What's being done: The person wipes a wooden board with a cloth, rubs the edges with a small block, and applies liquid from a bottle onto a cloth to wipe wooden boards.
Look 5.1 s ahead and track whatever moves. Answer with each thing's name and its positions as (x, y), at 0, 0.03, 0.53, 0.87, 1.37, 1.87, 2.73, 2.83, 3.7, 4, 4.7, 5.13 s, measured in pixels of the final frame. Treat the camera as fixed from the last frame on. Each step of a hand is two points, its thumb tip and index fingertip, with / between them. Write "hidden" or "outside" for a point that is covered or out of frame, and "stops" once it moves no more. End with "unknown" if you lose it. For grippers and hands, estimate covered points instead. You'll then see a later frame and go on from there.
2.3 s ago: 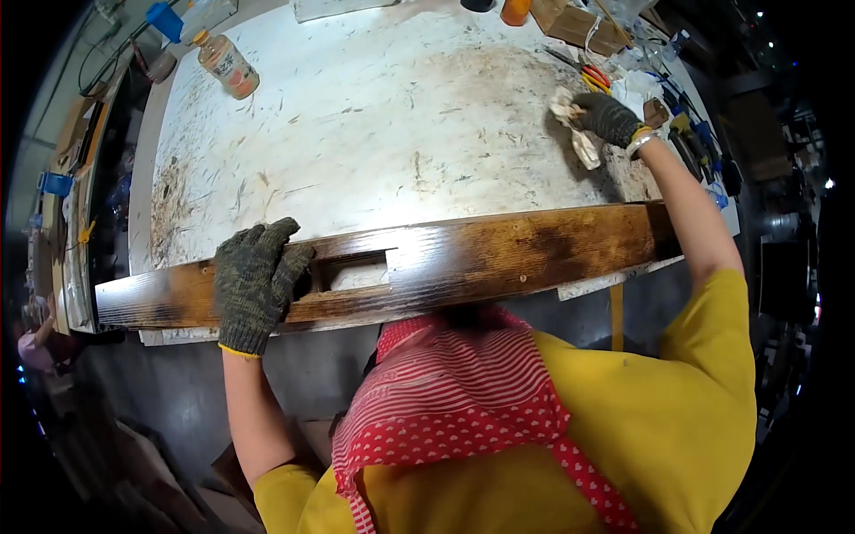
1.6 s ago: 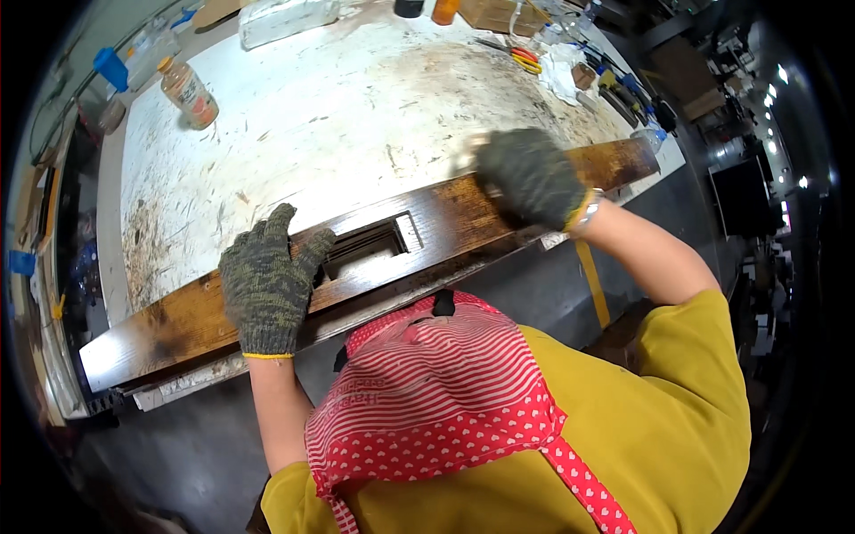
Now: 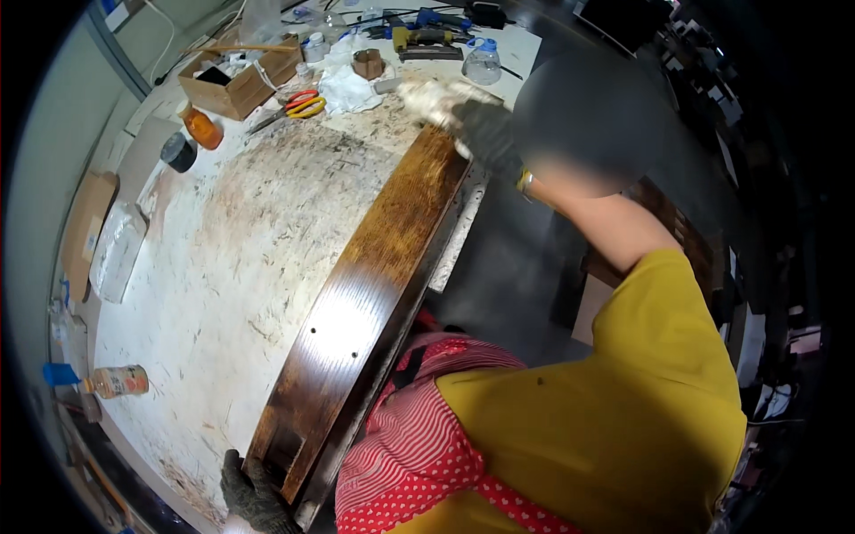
stack of stained wooden boards: (341, 334) (341, 334) (341, 334) (341, 334) (341, 334) (341, 334) (308, 410) (309, 411) (298, 414) (289, 410) (267, 392) (252, 406)
stained white cloth: (434, 101) (450, 90) (402, 45) (330, 50) (427, 107) hidden hidden hidden hidden hidden hidden hidden
left hand: (252, 462)/(232, 457) (252, 460)/(232, 456) (260, 455)/(238, 451) (257, 467)/(236, 463) (259, 464)/(238, 460) outside (375, 405)/(357, 400) (376, 403)/(358, 400) (377, 411)/(372, 407) (367, 424)/(366, 415) (328, 419)/(321, 414) (281, 420)/(299, 413)
right hand: (454, 142)/(435, 125) (472, 124)/(458, 109) (411, 35)/(410, 6) outside (437, 87)/(422, 68) (241, 387)/(219, 384) (277, 397)/(283, 393) (267, 400)/(281, 381) (273, 415)/(281, 409) (249, 375)/(248, 378) (230, 348)/(221, 348) (222, 377)/(214, 354)

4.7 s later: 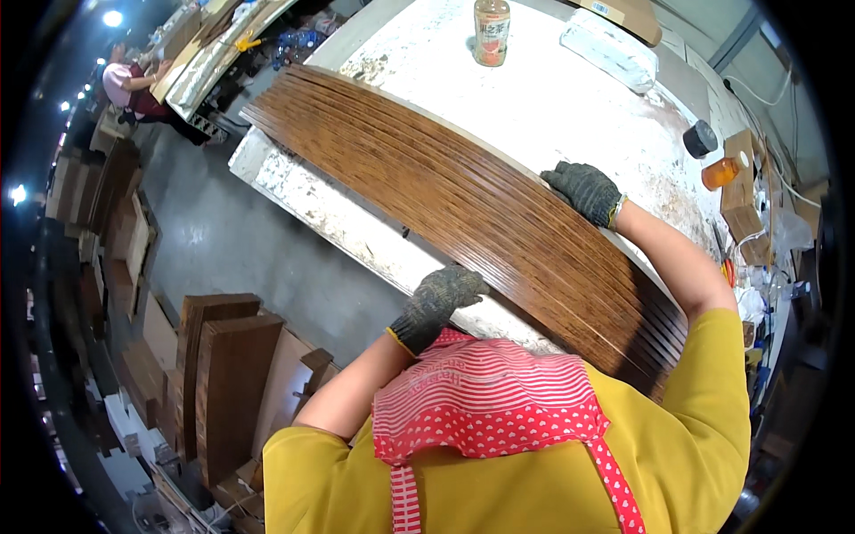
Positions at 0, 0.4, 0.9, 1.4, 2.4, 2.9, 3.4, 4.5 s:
stack of stained wooden boards: (501, 224) (491, 207) (475, 190) (413, 157) (390, 178) (386, 176) (419, 196) (591, 299)
left hand: (482, 300)/(485, 292) (489, 251)/(489, 267) (470, 279)/(490, 272) (276, 58)/(285, 38) (258, 101)/(266, 105) (260, 95)/(279, 94) (269, 122)/(280, 106) (502, 173)/(494, 165)
right hand: (552, 193)/(546, 177) (532, 184)/(543, 169) (539, 173)/(551, 180) (542, 190)/(555, 192) (531, 229)/(562, 207) (545, 235)/(563, 204) (527, 212)/(543, 197) (730, 406)/(719, 403)

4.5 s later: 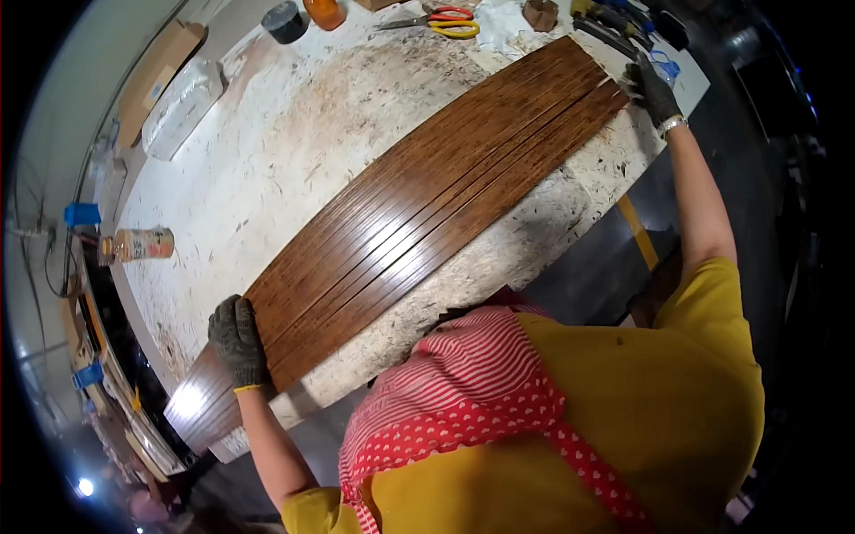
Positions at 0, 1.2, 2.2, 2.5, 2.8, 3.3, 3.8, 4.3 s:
stack of stained wooden boards: (394, 234) (344, 274) (340, 300) (334, 304) (350, 290) (352, 278) (336, 301) (401, 226)
left hand: (240, 305)/(237, 302) (361, 352)/(339, 317) (370, 371)/(361, 335) (349, 375)/(338, 345) (360, 382)/(337, 347) (353, 373)/(336, 341) (351, 369)/(347, 345) (317, 377)/(319, 354)
right hand: (633, 58)/(623, 69) (512, 232)/(519, 185) (540, 250)/(535, 205) (546, 246)/(539, 205) (590, 228)/(609, 195) (610, 219)/(618, 200) (434, 217)/(434, 194) (619, 56)/(619, 48)

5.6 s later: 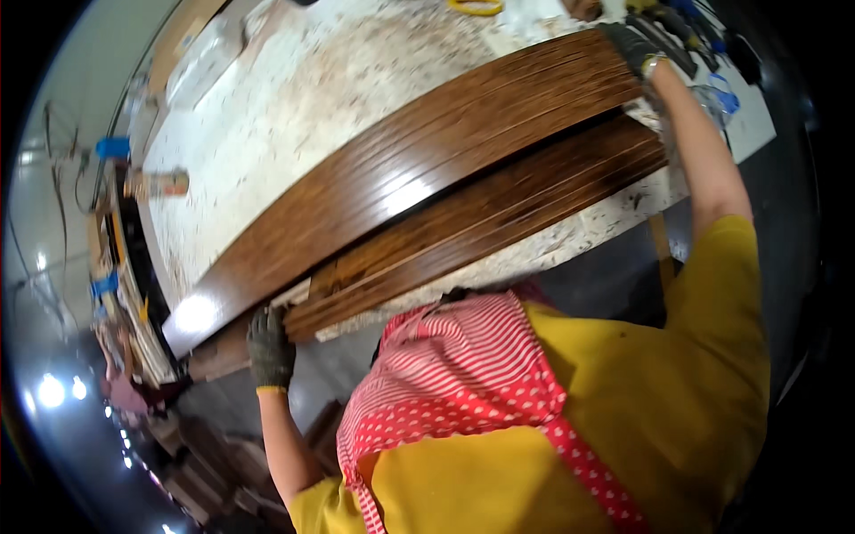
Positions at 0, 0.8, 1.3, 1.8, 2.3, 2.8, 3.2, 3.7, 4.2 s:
stack of stained wooden boards: (414, 214) (341, 236) (278, 280) (292, 273) (290, 266) (297, 264) (302, 261) (312, 250) (325, 242)
small gray sanding block: hidden (556, 185) (472, 199) (380, 253) (358, 274) (372, 267) (379, 260) (373, 272) (474, 211)
left hand: (277, 336)/(279, 309) (290, 332)/(282, 306) (316, 328)/(295, 299) (310, 334)/(293, 302) (306, 331)/(291, 300) (306, 333)/(291, 299) (305, 333)/(292, 297) (298, 331)/(288, 297) (293, 331)/(286, 298)
right hand: (607, 39)/(594, 27) (564, 191)/(560, 157) (481, 204)/(474, 175) (387, 267)/(381, 236) (370, 283)/(355, 271) (388, 279)/(372, 269) (395, 278)/(377, 261) (385, 280)/(382, 270) (468, 224)/(472, 210)

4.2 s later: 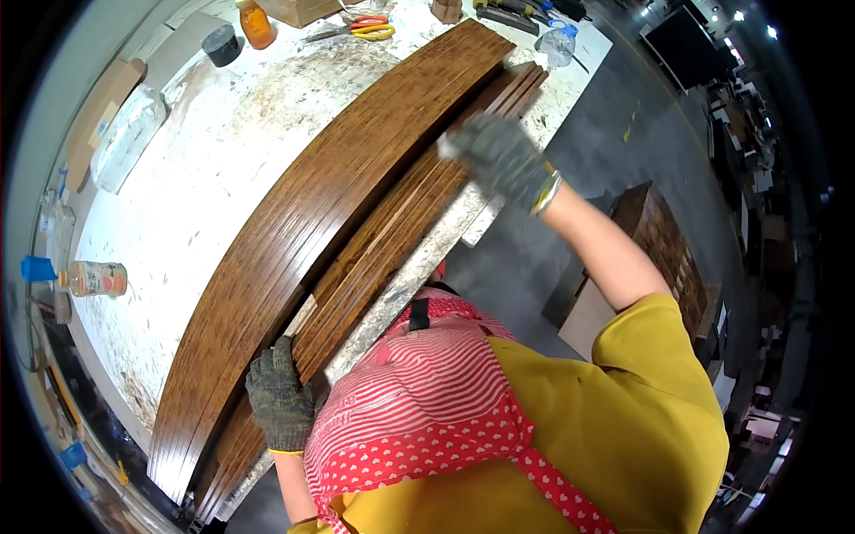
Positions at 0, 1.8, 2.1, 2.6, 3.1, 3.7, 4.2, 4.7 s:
stack of stained wooden boards: (305, 260) (295, 267) (312, 251) (320, 237) (325, 234) (352, 239) (325, 251) (321, 233)
small gray sanding block: (450, 144) (377, 226) (490, 106) (511, 84) hidden hidden hidden hidden
left hand: (301, 382)/(282, 339) (299, 381)/(280, 341) (299, 379)/(281, 342) (287, 394)/(274, 363) (283, 392)/(274, 366) (287, 402)/(274, 372) (278, 389)/(265, 359) (276, 369)/(220, 335)
right hand: (451, 156)/(448, 146) (384, 239)/(378, 238) (489, 122)/(480, 115) (523, 90)/(512, 81) (537, 62)/(534, 53) (474, 5)/(483, 8) (489, 29)/(483, 14) (476, 74)/(466, 51)

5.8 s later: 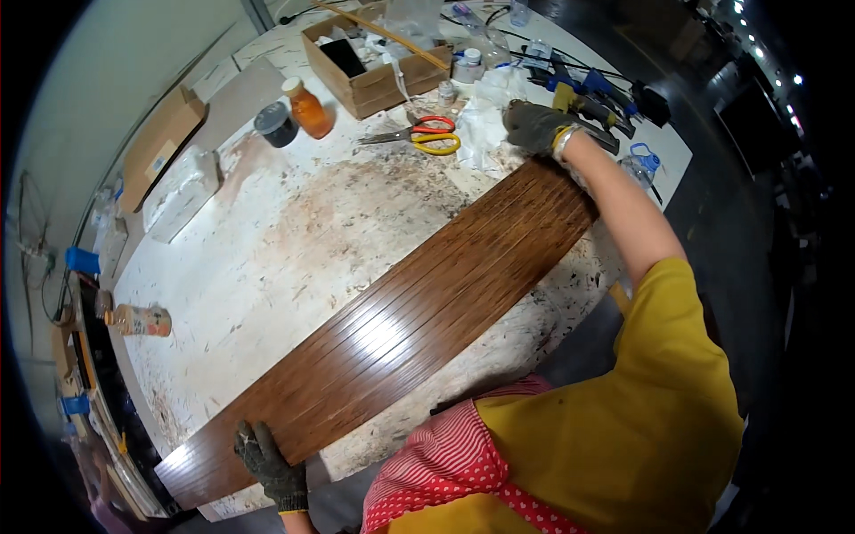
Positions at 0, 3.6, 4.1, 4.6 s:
stained white cloth: hidden (170, 411) (172, 397) (196, 381)
labeled plastic bottle with orange cap: (140, 320) (140, 320) (152, 302) (159, 310)
left hand: (290, 449)/(257, 426) (137, 381)/(135, 362) (160, 312)/(138, 296) (173, 333)/(148, 305)
right hand: (509, 143)/(512, 137) (186, 410)/(176, 401) (221, 377)/(212, 357) (221, 366)/(211, 337)

